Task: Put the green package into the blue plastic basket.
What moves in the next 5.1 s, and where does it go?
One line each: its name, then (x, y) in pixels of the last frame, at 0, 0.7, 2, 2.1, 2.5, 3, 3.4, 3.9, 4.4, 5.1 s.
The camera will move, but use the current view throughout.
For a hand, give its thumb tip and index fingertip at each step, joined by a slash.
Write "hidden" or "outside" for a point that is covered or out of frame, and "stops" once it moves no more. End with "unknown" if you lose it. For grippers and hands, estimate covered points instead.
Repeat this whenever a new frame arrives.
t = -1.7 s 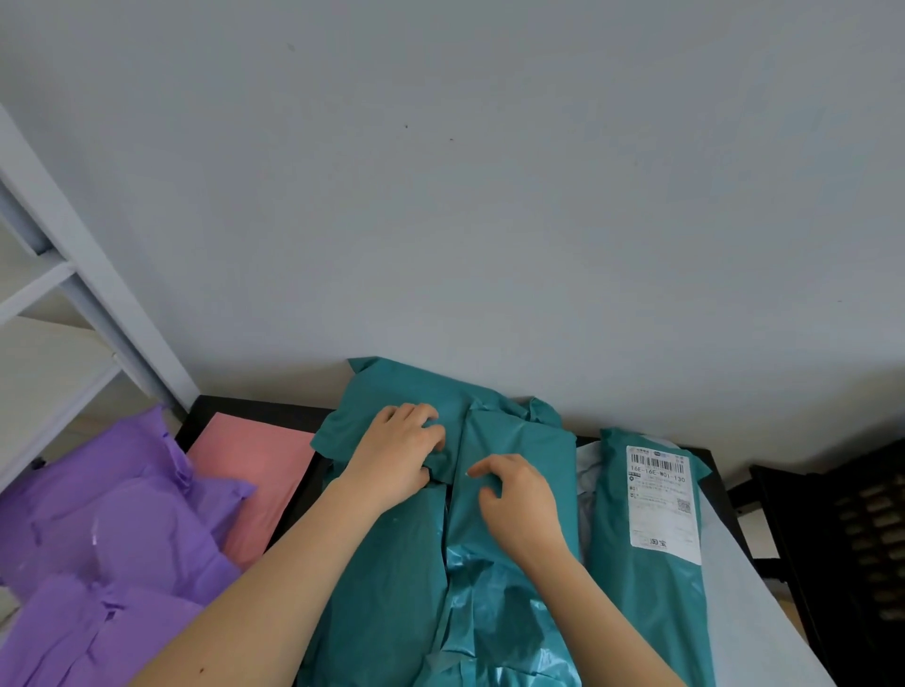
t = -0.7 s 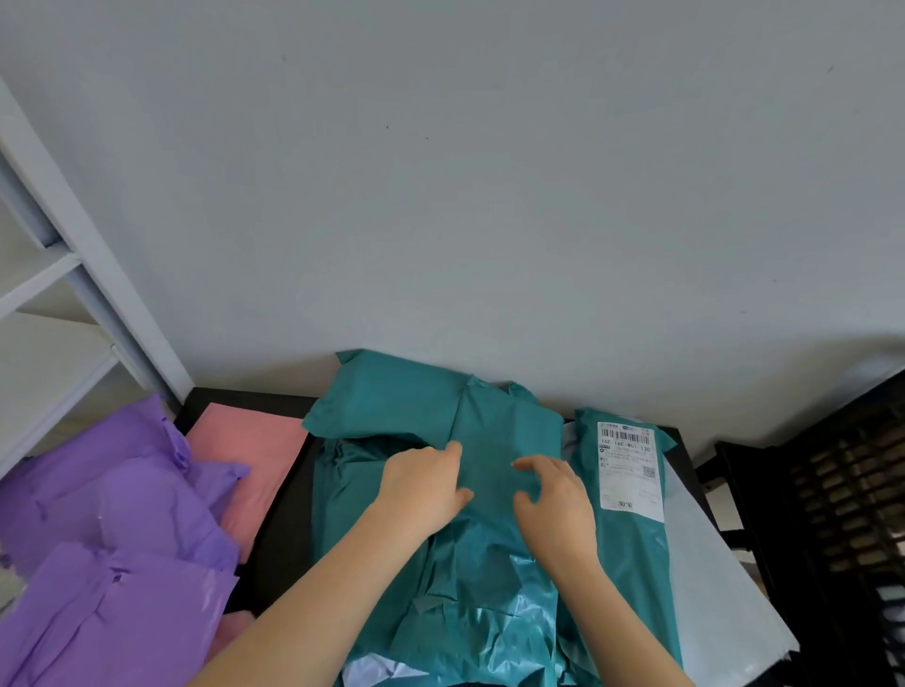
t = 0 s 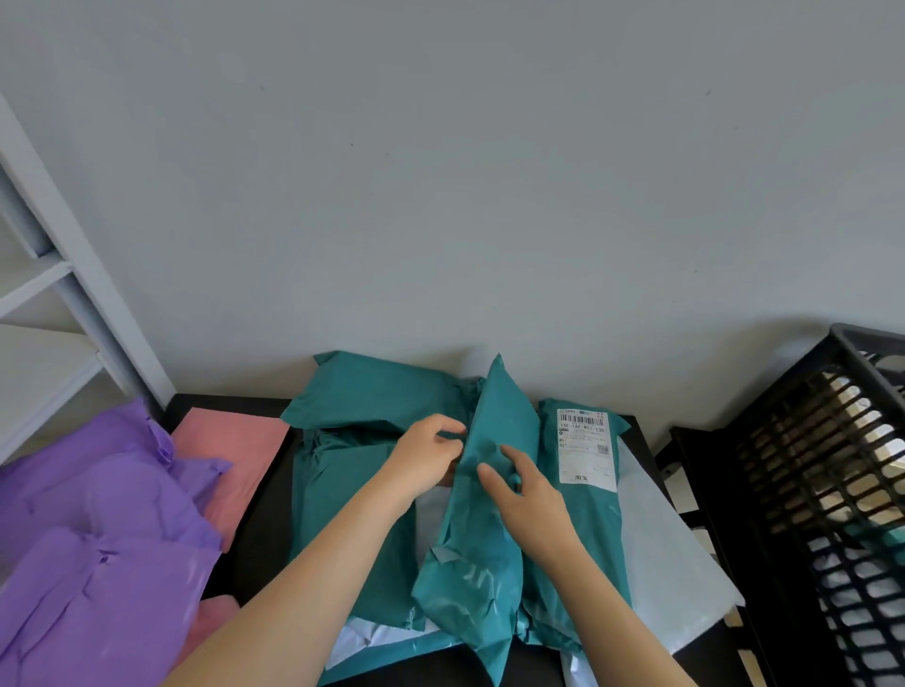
green mailer package with yellow-marked white label: (484, 510) (540, 512) (497, 476) (496, 477) (496, 477) (497, 476) (499, 482) (496, 488) (532, 486) (731, 464)
left hand: (456, 443)/(468, 430) (468, 451)/(462, 447) (464, 429)/(458, 418) (464, 429)/(457, 417) (462, 428)/(456, 418) (463, 430)/(458, 415) (465, 432)/(460, 419) (460, 441)/(458, 427) (475, 417)/(485, 424) (695, 443)/(690, 423)
right hand: (479, 462)/(500, 437) (582, 475)/(583, 475) (555, 463)/(544, 462) (555, 461)/(543, 462) (557, 462)/(542, 465) (559, 461)/(546, 473) (566, 466)/(548, 472) (561, 473)/(543, 483) (594, 466)/(577, 456) (776, 618)/(769, 562)

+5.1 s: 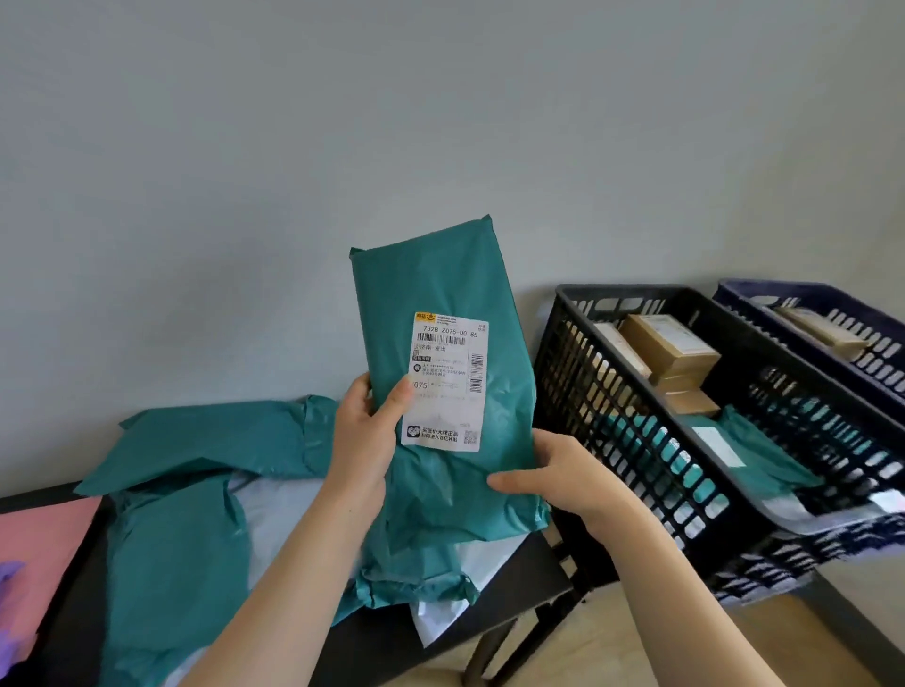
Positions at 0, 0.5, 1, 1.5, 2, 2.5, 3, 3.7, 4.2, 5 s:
green mailer package with yellow-marked white label: (447, 390) (759, 349) outside outside outside outside outside outside outside outside
left hand: (411, 380)/(407, 367) (670, 345)/(665, 330) outside outside/(856, 289) outside outside/(874, 327) (876, 416)/(844, 410) outside/(862, 416) outside/(852, 415) outside/(856, 417)
right hand: (487, 483)/(487, 450) (807, 448)/(800, 406) outside outside outside outside outside outside/(890, 409) outside/(877, 433) outside/(882, 430)

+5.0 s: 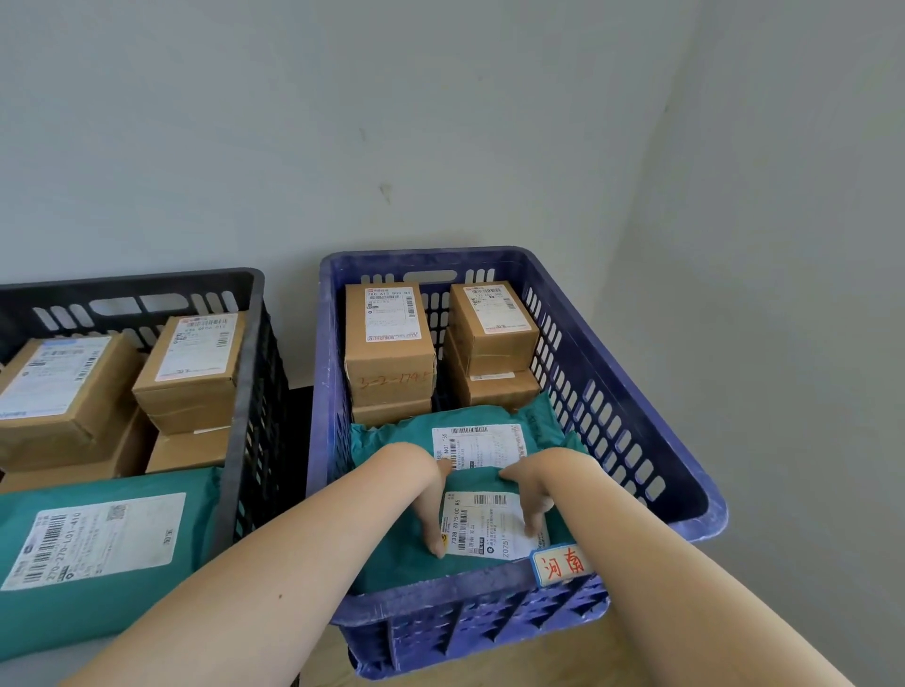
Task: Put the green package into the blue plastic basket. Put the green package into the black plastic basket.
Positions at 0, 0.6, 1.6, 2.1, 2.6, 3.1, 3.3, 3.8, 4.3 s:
left hand: (444, 546)/(451, 453) (447, 415)/(444, 367) outside outside outside outside outside outside outside
right hand: (531, 530)/(500, 466) (480, 415)/(459, 388) (59, 466)/outside outside outside outside outside outside outside

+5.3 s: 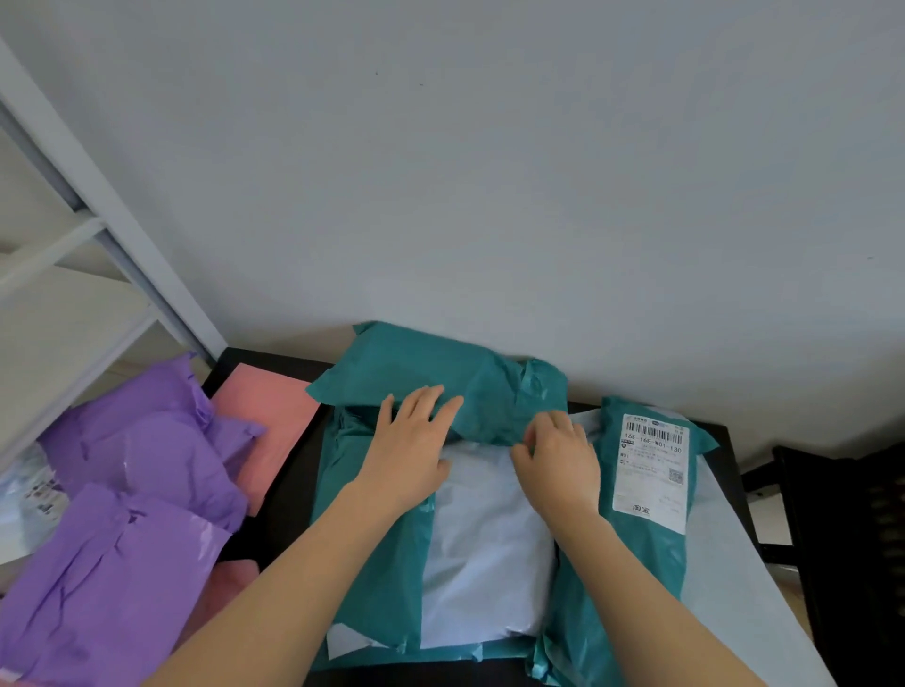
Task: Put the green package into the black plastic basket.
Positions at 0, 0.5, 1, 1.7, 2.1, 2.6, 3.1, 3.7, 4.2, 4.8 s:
green mailer package with white barcode label: (441, 382) (528, 330) (540, 299) (523, 360) (501, 390) (524, 369) (547, 335) (552, 375) (547, 373) (540, 375)
left hand: (446, 446)/(456, 382) (480, 359)/(482, 362) (515, 317)/(514, 313) (496, 348)/(468, 319) (554, 366)/(543, 337) (551, 364)/(537, 337) (494, 317)/(487, 335) (494, 351)/(499, 332) (485, 355)/(484, 340) (472, 360)/(467, 348)
right hand: (527, 440)/(529, 438) (629, 276)/(624, 271) (633, 331)/(632, 322) (566, 397)/(588, 365) (534, 423)/(544, 384) (562, 397)/(560, 351) (641, 349)/(620, 349) (633, 378)/(611, 370) (635, 377)/(615, 373) (623, 380)/(607, 375)

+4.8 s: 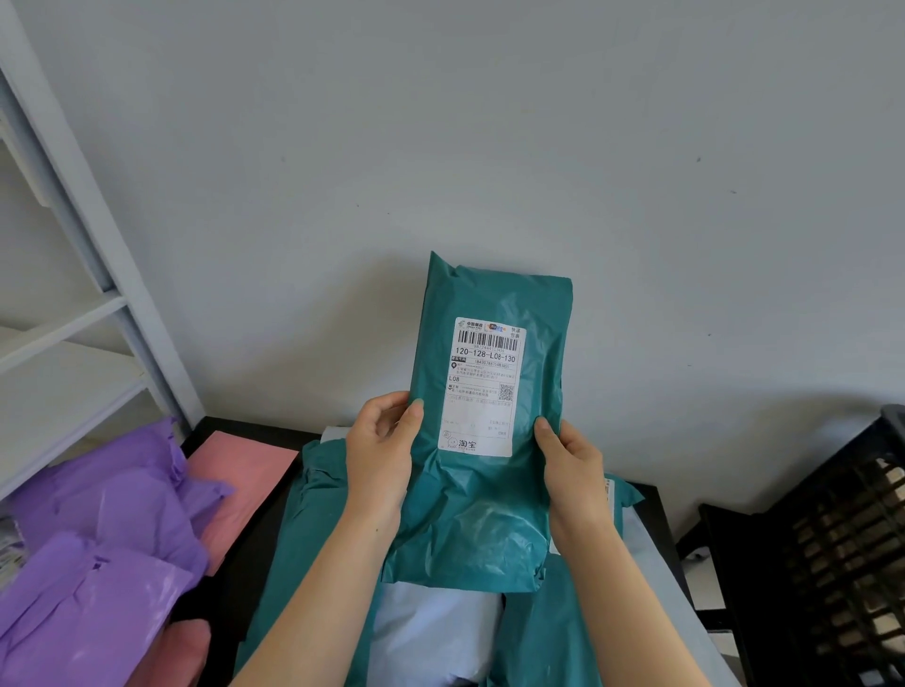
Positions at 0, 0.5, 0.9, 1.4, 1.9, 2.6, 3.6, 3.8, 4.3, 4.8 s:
green mailer package with white barcode label: (481, 426) (471, 426) (465, 418) (530, 383) (779, 416) hidden outside outside outside outside
left hand: (418, 402)/(413, 391) (412, 403)/(405, 388) (409, 401)/(407, 380) (478, 382)/(469, 345) (651, 431)/(631, 373) unknown
right hand: (534, 418)/(520, 413) (530, 419)/(515, 414) (523, 425)/(506, 423) (602, 411)/(585, 410) (851, 473)/(817, 458) unknown

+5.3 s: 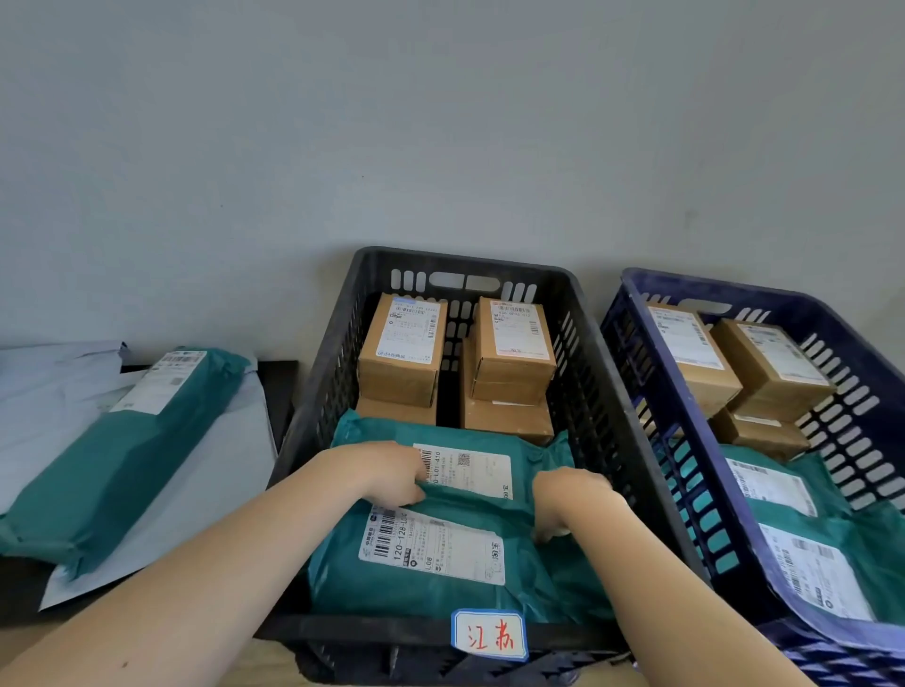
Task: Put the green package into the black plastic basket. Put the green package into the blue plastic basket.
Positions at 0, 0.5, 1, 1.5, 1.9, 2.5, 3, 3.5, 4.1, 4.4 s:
green mailer package with white barcode label: (460, 555) (454, 561) (443, 568) (442, 573) (439, 575) (443, 550) (467, 533) stops
left hand: (427, 491)/(405, 498) (449, 540)/(430, 494) (424, 583)/(413, 520) (418, 560)/(407, 491) (387, 582)/(411, 490) (396, 554)/(399, 493) (354, 427)/(353, 414) (128, 469)/(132, 447) outside (21, 458)/(28, 434)
right hand: (542, 529)/(547, 499) (544, 507)/(538, 471) (514, 610)/(514, 532) (467, 595)/(461, 523) (467, 595)/(455, 511) (461, 528)/(465, 517) (408, 445)/(403, 445) (177, 455)/(146, 443) (50, 448)/(33, 445) (99, 456)/(86, 444)

